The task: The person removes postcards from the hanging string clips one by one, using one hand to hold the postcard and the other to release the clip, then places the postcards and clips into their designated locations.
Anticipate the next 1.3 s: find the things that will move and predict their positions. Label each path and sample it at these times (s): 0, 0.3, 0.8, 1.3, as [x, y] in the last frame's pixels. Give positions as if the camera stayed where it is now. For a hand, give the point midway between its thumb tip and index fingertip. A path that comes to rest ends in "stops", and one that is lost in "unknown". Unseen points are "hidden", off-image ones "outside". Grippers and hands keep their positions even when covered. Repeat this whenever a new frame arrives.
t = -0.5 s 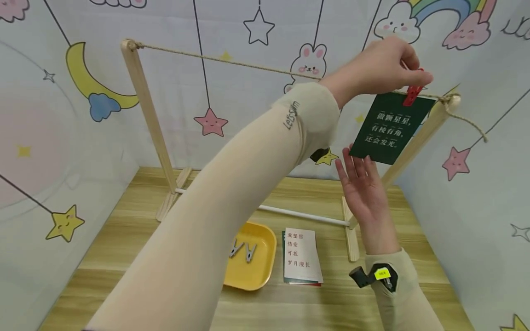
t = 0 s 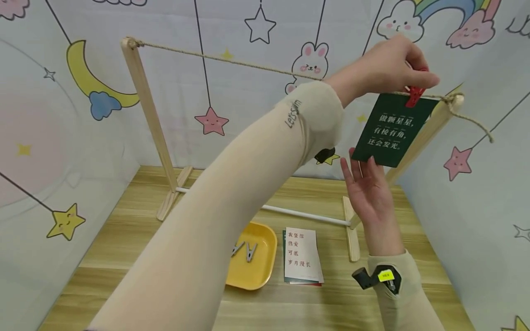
red plastic clothespin: [416, 92] [416, 92] [421, 78] [425, 66]
left hand: [421, 89] [420, 88] [422, 70] [429, 54]

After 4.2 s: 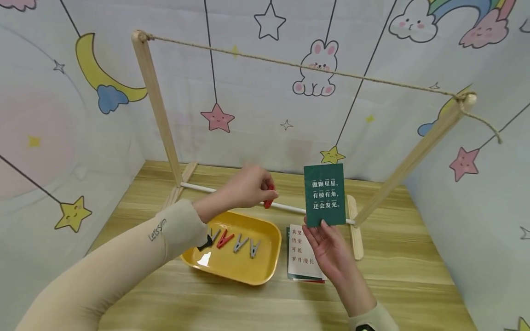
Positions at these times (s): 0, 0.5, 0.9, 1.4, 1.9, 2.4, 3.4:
dark green postcard with white text: [325, 195] [320, 209] [321, 218] [318, 234] [313, 244] [310, 249] [307, 249]
red plastic clothespin: [269, 199] [269, 225] [267, 240] [264, 250] [262, 255] [262, 257] [267, 253]
left hand: [271, 197] [270, 222] [268, 237] [264, 246] [263, 250] [264, 249] [258, 229]
right hand: [314, 215] [313, 227] [316, 235] [315, 247] [308, 256] [305, 267] [308, 258]

